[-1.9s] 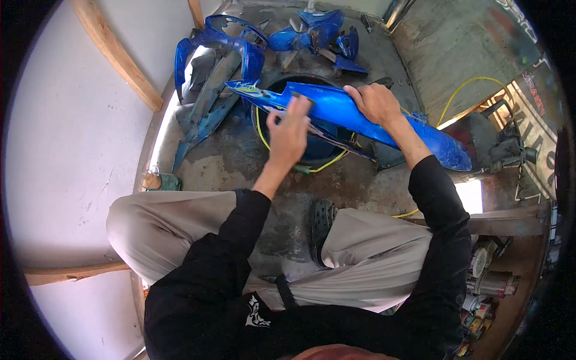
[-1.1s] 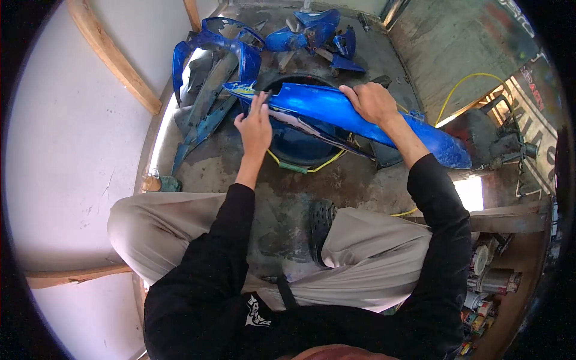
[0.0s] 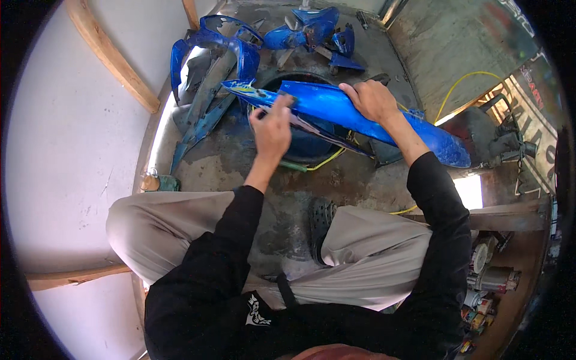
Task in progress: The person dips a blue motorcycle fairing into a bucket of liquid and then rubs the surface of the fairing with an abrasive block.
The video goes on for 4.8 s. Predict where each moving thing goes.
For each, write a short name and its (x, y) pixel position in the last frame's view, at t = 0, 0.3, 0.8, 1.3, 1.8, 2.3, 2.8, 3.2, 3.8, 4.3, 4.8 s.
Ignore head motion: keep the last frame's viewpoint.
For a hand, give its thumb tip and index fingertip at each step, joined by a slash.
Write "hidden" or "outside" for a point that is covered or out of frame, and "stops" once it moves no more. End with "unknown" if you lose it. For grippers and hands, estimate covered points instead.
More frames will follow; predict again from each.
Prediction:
long blue motorcycle fairing: (343, 112) (342, 110) (342, 112) (337, 110) (339, 110) (345, 112) (342, 111) (346, 108) (364, 105) (363, 104) (358, 103)
small dark abrasive block: (287, 98) (301, 106) (276, 99) (262, 96) (260, 94) (290, 95) (319, 108) (226, 97) hidden hidden hidden
left hand: (286, 108)/(290, 96) (300, 117)/(300, 101) (281, 109)/(278, 95) (263, 101)/(263, 90) (257, 100)/(259, 90) (291, 105)/(294, 92) (315, 122)/(319, 108) (220, 92)/(235, 101) (288, 118)/(283, 115) (287, 137)/(289, 133) (282, 121)/(285, 115)
right hand: (343, 84)/(360, 94) (339, 83)/(357, 92) (340, 85)/(358, 96) (335, 82)/(355, 93) (338, 82)/(356, 93) (344, 84)/(363, 96) (341, 83)/(359, 94) (347, 80)/(366, 91) (370, 79)/(386, 92) (370, 77)/(385, 90) (366, 76)/(382, 88)

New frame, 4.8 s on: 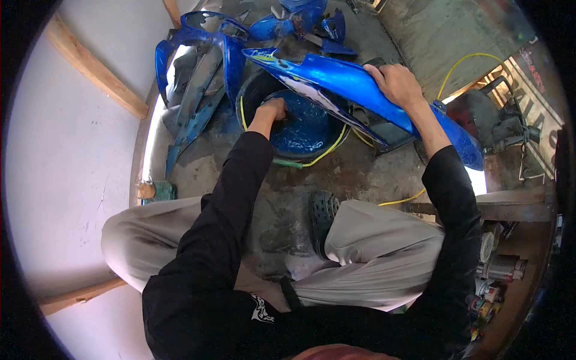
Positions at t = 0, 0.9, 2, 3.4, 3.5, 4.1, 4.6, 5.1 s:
long blue motorcycle fairing: (359, 93) (359, 91) (352, 99) (349, 101) stops
small dark abrasive block: hidden (298, 113) (320, 95) (307, 99) (311, 103) (308, 101) (308, 100) (294, 95)
left hand: (281, 115)/(285, 109) (289, 113)/(297, 108) (317, 104)/(320, 84) (307, 109)/(304, 88) (310, 112)/(309, 91) (307, 110)/(306, 91) (305, 109)/(305, 91) (299, 106)/(299, 89)
right hand: (367, 64)/(384, 77) (364, 63)/(382, 74) (353, 71)/(373, 81) (347, 76)/(370, 84) stops

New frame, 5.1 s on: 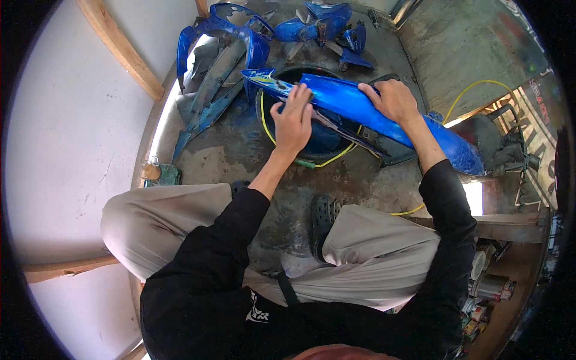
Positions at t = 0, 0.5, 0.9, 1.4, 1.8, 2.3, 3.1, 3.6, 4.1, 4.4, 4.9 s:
small dark abrasive block: (309, 96) (293, 92) (303, 95) (325, 103) (326, 104) (347, 123) (299, 92) (286, 90) (297, 89) (355, 122) (322, 104)
left hand: (313, 108)/(314, 91) (297, 100)/(294, 84) (304, 103)/(300, 86) (323, 117)/(328, 100) (325, 117)/(328, 99) (339, 132)/(349, 111) (303, 103)/(298, 84) (291, 99)/(284, 83) (300, 102)/(298, 83) (352, 139)/(356, 115) (323, 116)/(321, 98)

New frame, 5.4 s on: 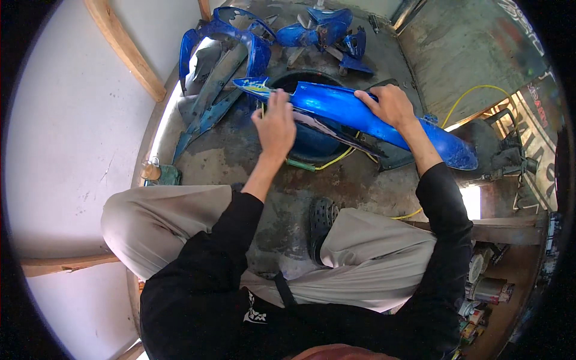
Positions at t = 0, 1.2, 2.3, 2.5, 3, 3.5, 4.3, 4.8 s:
small dark abrasive block: (284, 96) (348, 118) (362, 118) (295, 92) (299, 95) (304, 95) (313, 103) (290, 101)
left hand: (289, 104)/(287, 92) (345, 129)/(349, 114) (350, 126)/(355, 110) (299, 101)/(298, 87) (302, 104)/(299, 90) (307, 107)/(305, 91) (320, 114)/(316, 99) (296, 108)/(291, 94)

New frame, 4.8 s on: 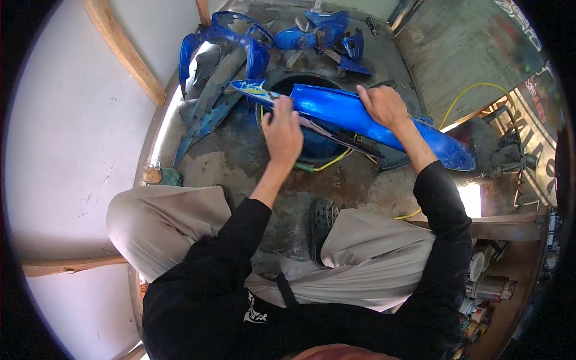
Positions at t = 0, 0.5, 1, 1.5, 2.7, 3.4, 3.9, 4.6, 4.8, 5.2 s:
small dark abrasive block: (288, 103) (283, 102) (278, 99) (274, 98) (322, 113) (312, 108) (313, 107) (280, 98) (308, 107) (272, 99)
left hand: (295, 111)/(289, 97) (294, 112)/(287, 96) (286, 111)/(280, 94) (280, 109)/(274, 94) (323, 126)/(321, 107) (313, 123)/(313, 104) (313, 121)/(313, 104) (288, 111)/(285, 94) (311, 121)/(309, 103) (278, 109)/(273, 95)

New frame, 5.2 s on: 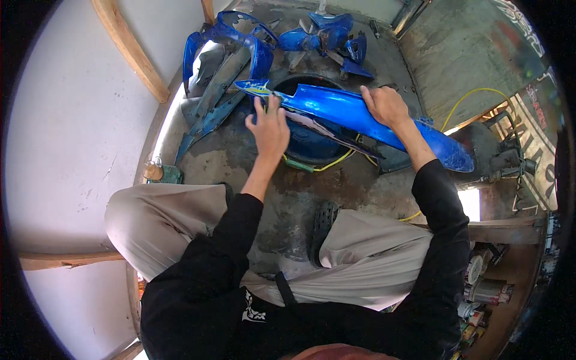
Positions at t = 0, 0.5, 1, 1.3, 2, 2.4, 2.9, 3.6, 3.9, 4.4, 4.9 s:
long blue motorcycle fairing: (356, 115) (355, 117) (357, 117) (358, 117) (356, 120) (356, 122) (356, 121) (366, 107) (362, 105) (366, 108) (361, 106)
small dark abrasive block: (275, 99) (273, 94) (277, 95) (312, 106) (302, 96) (346, 119) (330, 101) (302, 109) (303, 113) (305, 119) (307, 125)
left hand: (280, 109)/(276, 95) (279, 102)/(278, 90) (280, 102)/(277, 89) (311, 116)/(309, 100) (306, 106)/(303, 92) (343, 131)/(346, 115) (330, 112)/(331, 96) (301, 110)/(301, 113) (295, 138)/(298, 130) (302, 128)/(302, 121) (305, 126)/(308, 124)
right hand: (361, 85)/(373, 99) (361, 89)/(372, 102) (364, 89)/(375, 103) (363, 88)/(375, 102) (360, 92)/(373, 106) (364, 94)/(373, 106) (361, 92)/(372, 106) (388, 88)/(394, 105) (383, 84)/(390, 100) (388, 89)/(393, 104) (382, 85)/(387, 100)

